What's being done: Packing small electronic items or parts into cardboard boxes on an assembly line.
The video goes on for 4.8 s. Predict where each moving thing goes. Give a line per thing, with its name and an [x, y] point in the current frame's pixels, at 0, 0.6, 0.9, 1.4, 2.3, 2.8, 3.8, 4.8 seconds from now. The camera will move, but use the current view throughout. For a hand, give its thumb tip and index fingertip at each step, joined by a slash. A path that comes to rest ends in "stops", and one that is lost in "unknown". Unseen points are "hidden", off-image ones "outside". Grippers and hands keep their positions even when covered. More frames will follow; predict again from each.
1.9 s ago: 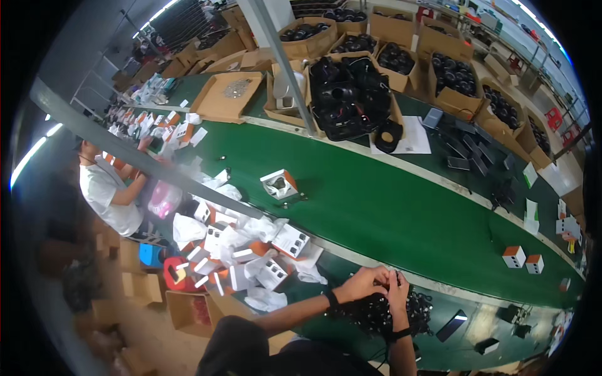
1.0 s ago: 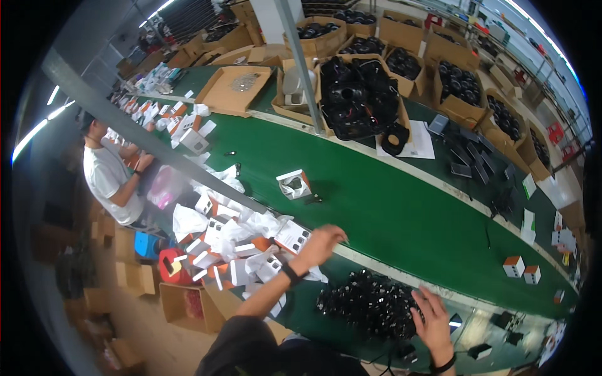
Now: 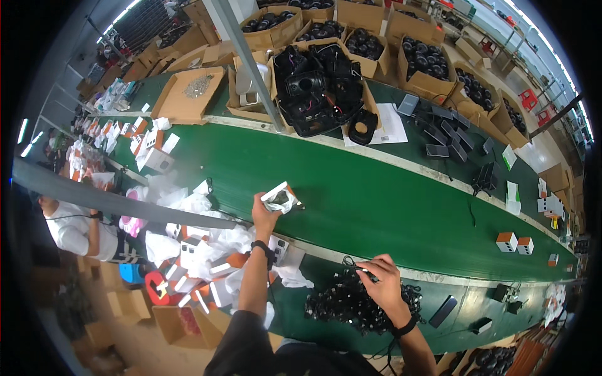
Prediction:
white and orange product box: [280, 198] [371, 250] [375, 245] [385, 251] [382, 251] [379, 265] [401, 261] [433, 231]
coiled black cable: [356, 266] [365, 244] [360, 237] hidden hidden hidden hidden hidden
coiled black cable: [202, 167] [202, 167] [202, 167] [202, 167] [202, 167] [202, 167] hidden [240, 182]
left hand: [285, 208]/[267, 192] [357, 251]/[352, 232] [361, 247]/[352, 234] [367, 251]/[368, 240] [378, 235]/[383, 228] [371, 252]/[386, 243] [380, 266]/[392, 253] [248, 191]/[247, 185]
right hand: [361, 272]/[361, 264] [369, 250]/[366, 242] [370, 247]/[369, 237] [370, 258]/[377, 248] [378, 254]/[384, 238] [382, 265]/[384, 251] [388, 270]/[392, 260] [411, 234]/[411, 219]

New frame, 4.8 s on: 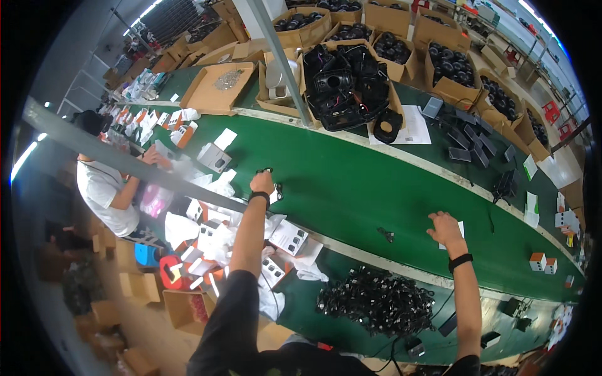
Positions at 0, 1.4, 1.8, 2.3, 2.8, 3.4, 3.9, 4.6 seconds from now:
white and orange product box: [451, 234] [481, 253] stops
coiled black cable: [386, 234] [406, 222] [406, 218] [408, 218] [418, 223] [425, 226] [414, 233] [302, 256]
coiled black cable: [266, 171] [331, 193] stops
white paper leaflet: [274, 195] [269, 181] [254, 138] [247, 141] [307, 141] [316, 147] [326, 151] [227, 340]
white paper leaflet: [225, 139] [225, 139] [241, 142] [240, 142] [299, 135] [310, 138] [318, 140] [210, 341]
left hand: [273, 183]/[273, 177] [273, 190]/[257, 184] [263, 142]/[253, 144] [248, 146]/[241, 148] [302, 147]/[293, 147] [319, 155]/[297, 150] [329, 158]/[321, 152] [225, 336]/[228, 335]
right hand: [429, 238]/[430, 223] [408, 232]/[412, 226] [416, 235]/[422, 231] [417, 236]/[423, 233] [427, 241]/[432, 237] [432, 242]/[437, 239] [416, 244]/[419, 242] [326, 248]/[327, 243]

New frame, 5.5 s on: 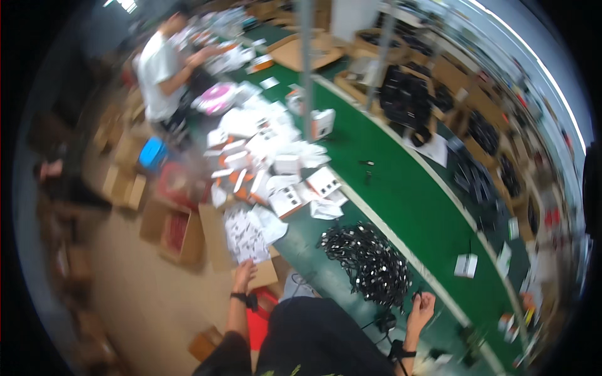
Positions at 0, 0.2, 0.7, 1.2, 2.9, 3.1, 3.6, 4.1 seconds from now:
white and orange product box: [322, 123] [322, 123] [322, 123] [326, 126] [305, 254] [308, 255] [304, 256] [302, 256]
coiled black cable: [420, 295] [411, 307] [387, 317] hidden [311, 254] hidden hidden hidden
left hand: [254, 258]/[254, 259] [254, 243]/[248, 242] [298, 219]/[284, 222] [335, 137]/[331, 124] [307, 268]/[301, 247] [307, 270]/[303, 248] [305, 259]/[304, 248] [303, 261]/[301, 250]
right hand: [420, 297]/[423, 296] [410, 305]/[414, 305] [392, 322]/[395, 317] [413, 323]/[418, 319] [320, 257]/[314, 250] [315, 258]/[309, 251] [315, 270]/[315, 259] [315, 262]/[311, 255]

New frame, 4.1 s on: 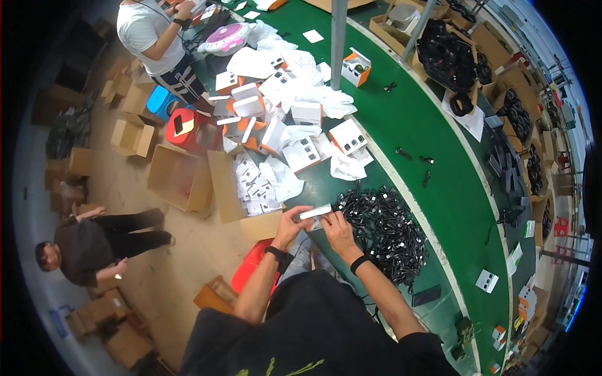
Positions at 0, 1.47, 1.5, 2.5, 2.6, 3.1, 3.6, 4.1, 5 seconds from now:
white and orange product box: [315, 217] [322, 217] [322, 217] [444, 203] [464, 215] [469, 248] stops
coiled black cable: [427, 160] [427, 160] [427, 160] [427, 160] [427, 160] [460, 184] [460, 186] hidden hidden
coiled black cable: [427, 178] [427, 178] [427, 178] [427, 178] [427, 178] [451, 197] [451, 192] hidden hidden
coiled black cable: [404, 153] [404, 153] [404, 153] [404, 153] [404, 153] [418, 183] hidden hidden hidden
coiled black cable: [389, 87] [389, 87] [389, 87] [389, 87] [389, 87] [389, 87] [389, 87] [389, 87] [424, 141]
white paper leaflet: [324, 71] [324, 71] [324, 71] [324, 71] [324, 71] [324, 71] [363, 97] [357, 106] hidden
left hand: [316, 223]/[315, 210] [317, 229]/[322, 214] [317, 229]/[322, 214] [372, 191]/[377, 182] [393, 184]/[399, 175] [412, 192]/[415, 185] [356, 114]/[354, 101] [353, 112]/[342, 102] [293, 164]/[289, 162]
right hand: [329, 226]/[326, 218] [331, 229]/[328, 215] [332, 228]/[327, 215] [434, 219]/[454, 215] [455, 226]/[473, 228] [435, 206]/[443, 203] [439, 197]/[449, 203] [401, 223]/[408, 217] [424, 156]/[427, 152]

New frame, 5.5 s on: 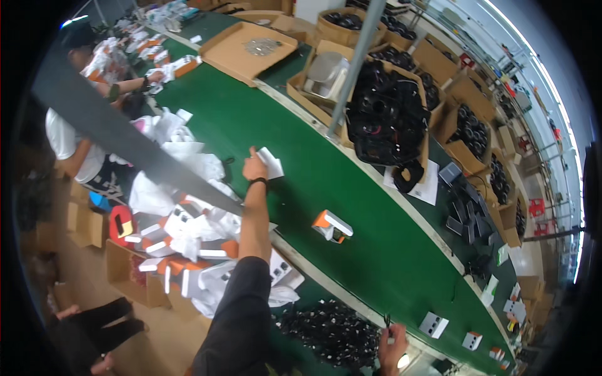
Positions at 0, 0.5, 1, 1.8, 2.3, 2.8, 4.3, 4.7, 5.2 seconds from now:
white and orange product box: [332, 227] [332, 227] [332, 227] [332, 227] [332, 227] [374, 254] [372, 257] [372, 261] [382, 265]
coiled black cable: [388, 325] [379, 353] outside outside [402, 363] [383, 263] hidden [380, 265] hidden
white paper leaflet: [270, 164] [305, 196] [182, 320] hidden hidden hidden hidden hidden hidden
left hand: [270, 165]/[257, 149] [307, 201]/[298, 195] [190, 318]/[188, 318] [251, 331]/[250, 324] [347, 264]/[357, 252] [365, 257]/[368, 250] [369, 259]/[372, 237] [370, 253]/[376, 241] [380, 266]/[382, 244]
right hand: [390, 329]/[394, 326] [382, 357]/[387, 355] [392, 363]/[398, 359] outside [391, 349]/[395, 344] [377, 269]/[379, 265] [374, 263]/[383, 262] [375, 268]/[385, 265] [381, 277]/[383, 273]

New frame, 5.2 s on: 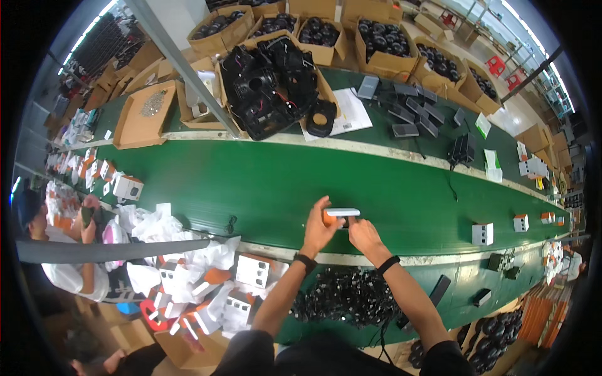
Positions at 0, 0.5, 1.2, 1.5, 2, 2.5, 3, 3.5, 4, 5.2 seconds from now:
white and orange product box: [340, 217] [363, 198] [353, 230] [351, 227] [359, 226] [366, 223] [368, 225] [418, 202] [435, 210] [435, 204]
coiled black cable: [231, 224] [231, 224] [231, 224] [231, 224] [231, 224] [231, 224] [231, 224] [265, 233] [320, 291] hidden
left hand: [340, 219]/[327, 199] [353, 215]/[332, 192] [345, 242]/[353, 224] [347, 240]/[352, 225] [354, 236]/[359, 223] [362, 239]/[369, 226] [361, 240]/[372, 228] [280, 233]/[268, 223] [332, 278]/[326, 272] [316, 343]/[310, 338]
right hand: [352, 226]/[352, 221] [363, 211]/[363, 200] [359, 240]/[365, 224] [362, 235]/[365, 224] [365, 231]/[369, 228] [379, 235]/[377, 225] [375, 236]/[376, 213] [420, 217]/[429, 195] [423, 230]/[436, 210] [440, 217]/[441, 209]

